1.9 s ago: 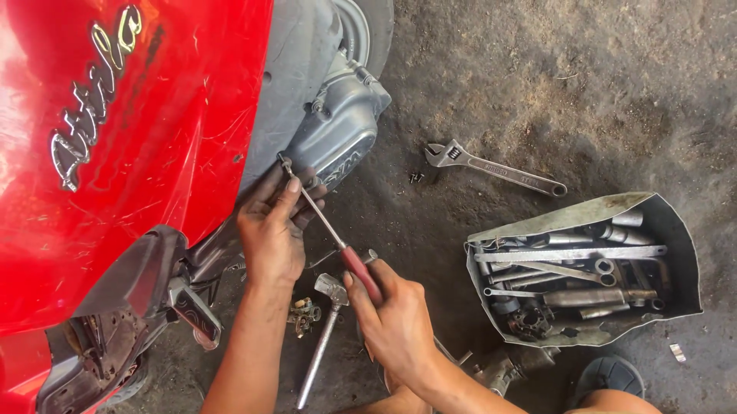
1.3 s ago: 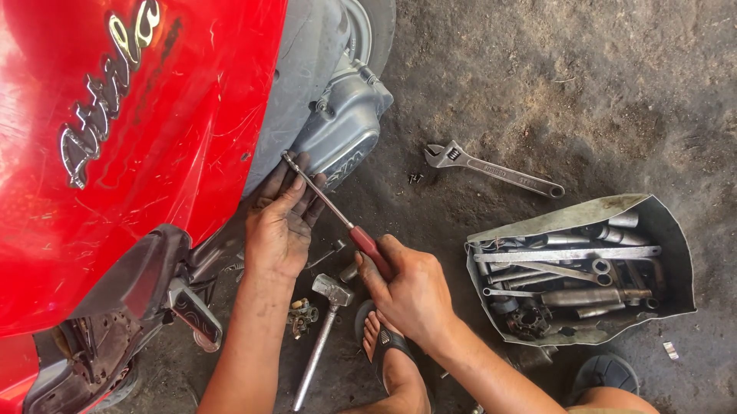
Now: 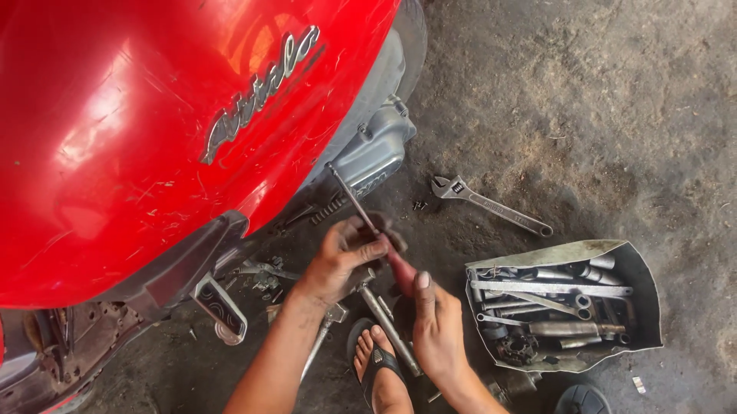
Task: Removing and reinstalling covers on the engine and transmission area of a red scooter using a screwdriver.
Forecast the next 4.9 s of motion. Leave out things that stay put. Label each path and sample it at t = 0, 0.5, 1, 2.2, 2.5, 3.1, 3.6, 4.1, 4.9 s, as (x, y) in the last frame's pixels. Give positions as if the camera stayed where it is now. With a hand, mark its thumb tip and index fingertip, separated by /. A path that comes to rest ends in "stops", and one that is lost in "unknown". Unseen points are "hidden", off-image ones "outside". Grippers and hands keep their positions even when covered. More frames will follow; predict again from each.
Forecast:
red-handled screwdriver: (374, 231) (367, 241) (372, 239) (359, 236) (358, 233) (360, 237) (393, 243) (476, 292) (468, 290)
small metal screw: (330, 166) (318, 175) (321, 176) (315, 177) (315, 176) (315, 177) hidden hidden hidden
small metal screw: hidden hidden hidden hidden hidden hidden hidden (413, 211) (432, 202)
left hand: (385, 242)/(385, 222) (382, 246)/(381, 236) (382, 249)/(386, 242) (349, 212)/(360, 217) (349, 211)/(359, 213) (347, 212)/(357, 211) (359, 225)/(377, 225) (409, 215)/(409, 204) (425, 203)/(439, 210)
right hand: (417, 285)/(411, 280) (398, 293)/(396, 277) (405, 293)/(412, 268) (384, 295)/(391, 270) (385, 292)/(388, 261) (370, 276)/(389, 259) (407, 271)/(406, 282) (483, 320)/(473, 319) (476, 322)/(479, 315)

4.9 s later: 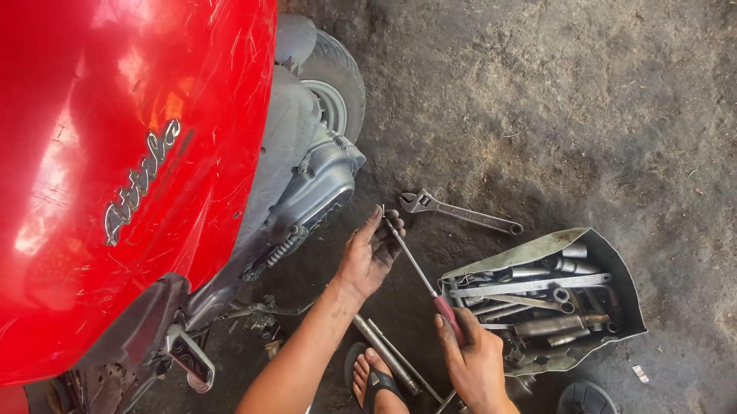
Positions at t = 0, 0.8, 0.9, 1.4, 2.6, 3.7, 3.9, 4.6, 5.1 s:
red-handled screwdriver: (431, 290) (402, 288) (395, 287) (374, 187) (372, 171) (384, 150) (393, 149) (401, 139) (390, 154)
small metal screw: (382, 210) (355, 209) (349, 206) (322, 120) (319, 112) (325, 109) (332, 104) (338, 102) (337, 99)
left hand: (375, 212)/(392, 217) (348, 216)/(364, 212) (344, 213)/(358, 208) (319, 134)/(331, 120) (320, 127)/(325, 108) (330, 124)/(334, 109) (336, 119)/(342, 100) (334, 107)/(340, 96) (331, 109)/(338, 101)
right hand: (440, 321)/(445, 313) (416, 313)/(407, 331) (413, 307)/(399, 326) (385, 213)/(389, 200) (388, 195)/(391, 181) (410, 175)/(421, 171) (422, 164)/(419, 155) (428, 161)/(430, 147) (409, 177)/(426, 175)

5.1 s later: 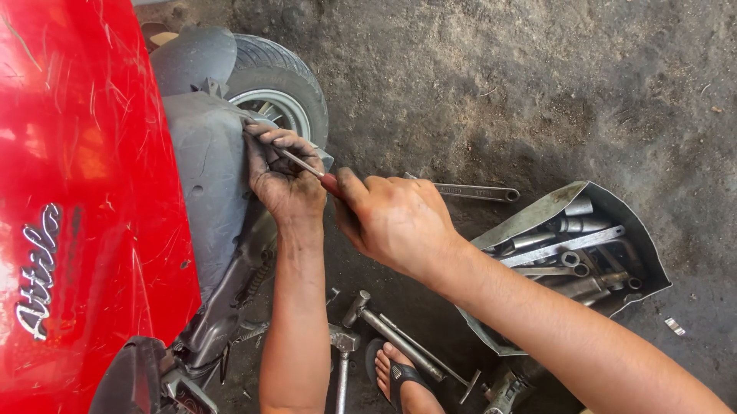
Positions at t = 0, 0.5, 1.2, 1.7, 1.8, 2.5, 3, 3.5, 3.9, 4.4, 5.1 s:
red-handled screwdriver: (317, 174) (315, 184) (312, 184) (315, 169) (316, 165) (325, 162) (324, 168) (311, 167) (299, 182) (301, 189) (289, 188)
small metal screw: (248, 123) (246, 130) (243, 130) (243, 132) (245, 127) (249, 125) (254, 126) (250, 128) (208, 161) (219, 153) (175, 180)
left hand: (245, 135)/(248, 125) (245, 135)/(248, 128) (241, 139)/(241, 128) (241, 138)/(242, 131) (243, 137)/(243, 130) (248, 135)/(248, 128) (253, 142)/(253, 126) (292, 166)/(301, 156) (287, 171)/(296, 165) stops
right hand: (333, 202)/(353, 194) (330, 215)/(346, 202) (330, 216)/(331, 195) (335, 198)/(347, 184) (335, 193)/(349, 181) (352, 189)/(352, 170) (349, 192)/(348, 173) (343, 206)/(352, 153) (338, 244)/(342, 185) (369, 205)/(361, 195) (328, 252)/(343, 193)

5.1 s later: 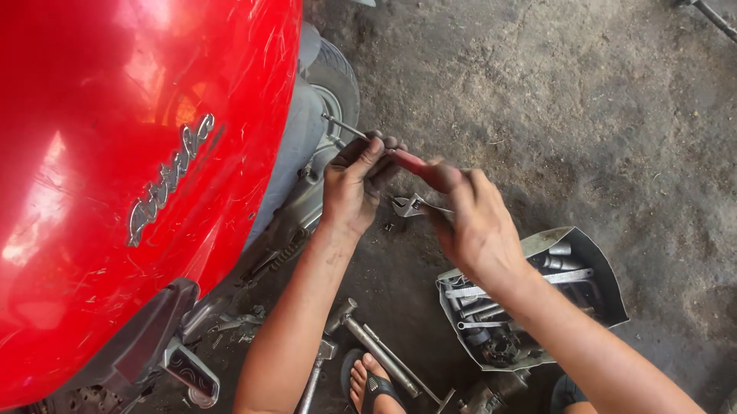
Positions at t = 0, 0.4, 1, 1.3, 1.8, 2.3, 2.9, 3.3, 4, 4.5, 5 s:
red-handled screwdriver: (386, 151) (386, 158) (376, 154) (370, 154) (376, 158) (373, 146) (387, 151) (416, 199) (487, 273) (477, 287) (447, 298)
small metal screw: (325, 115) (322, 111) (318, 112) (314, 111) (317, 114) (307, 109) hidden hidden hidden hidden hidden
left hand: (373, 144)/(379, 139) (387, 152)/(390, 147) (366, 142)/(381, 144) (359, 141)/(372, 143) (356, 140)/(368, 141) (349, 134)/(363, 132) (358, 171)/(371, 179) (387, 223)/(383, 216) (392, 223)/(389, 220) (399, 228)/(395, 226) (392, 239)/(402, 236)
right hand: (423, 198)/(448, 155) (423, 195)/(421, 182) (410, 188)/(412, 173) (431, 165)/(413, 192) (430, 174)/(416, 183) (395, 201)/(408, 163) (404, 172)/(402, 174) (434, 226)/(432, 238) (499, 302)/(489, 305) (487, 315)/(483, 315) (461, 324)/(466, 315)

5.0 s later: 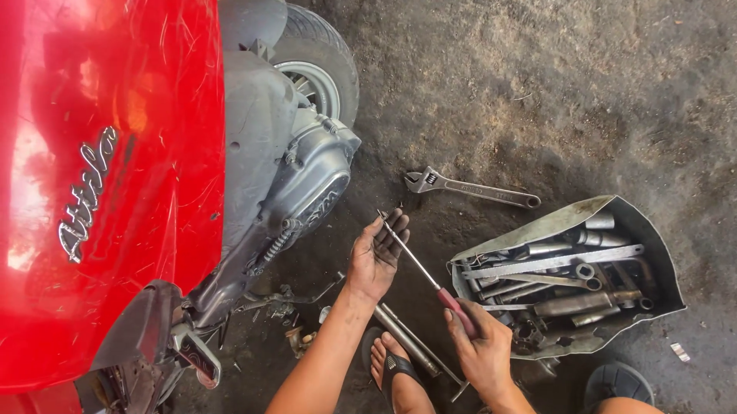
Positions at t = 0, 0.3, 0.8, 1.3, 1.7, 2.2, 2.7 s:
red-handled screwdriver: (435, 284) (428, 287) (393, 272) (321, 215) (306, 211) (312, 199) (296, 198)
small metal screw: (381, 214) (370, 219) (320, 203) (244, 153) (239, 156) (241, 149) (213, 144)
left hand: (375, 222)/(386, 218) (367, 227)/(382, 219) (319, 216)/(331, 206) (254, 177)/(255, 155) (250, 179)/(251, 157) (257, 174)/(250, 148) (268, 178)/(280, 168)
right hand: (449, 312)/(457, 301) (443, 313)/(448, 302) (412, 301)/(410, 290) (342, 250)/(350, 232) (332, 253)/(335, 221) (333, 232)/(340, 208) (346, 261)/(322, 220)

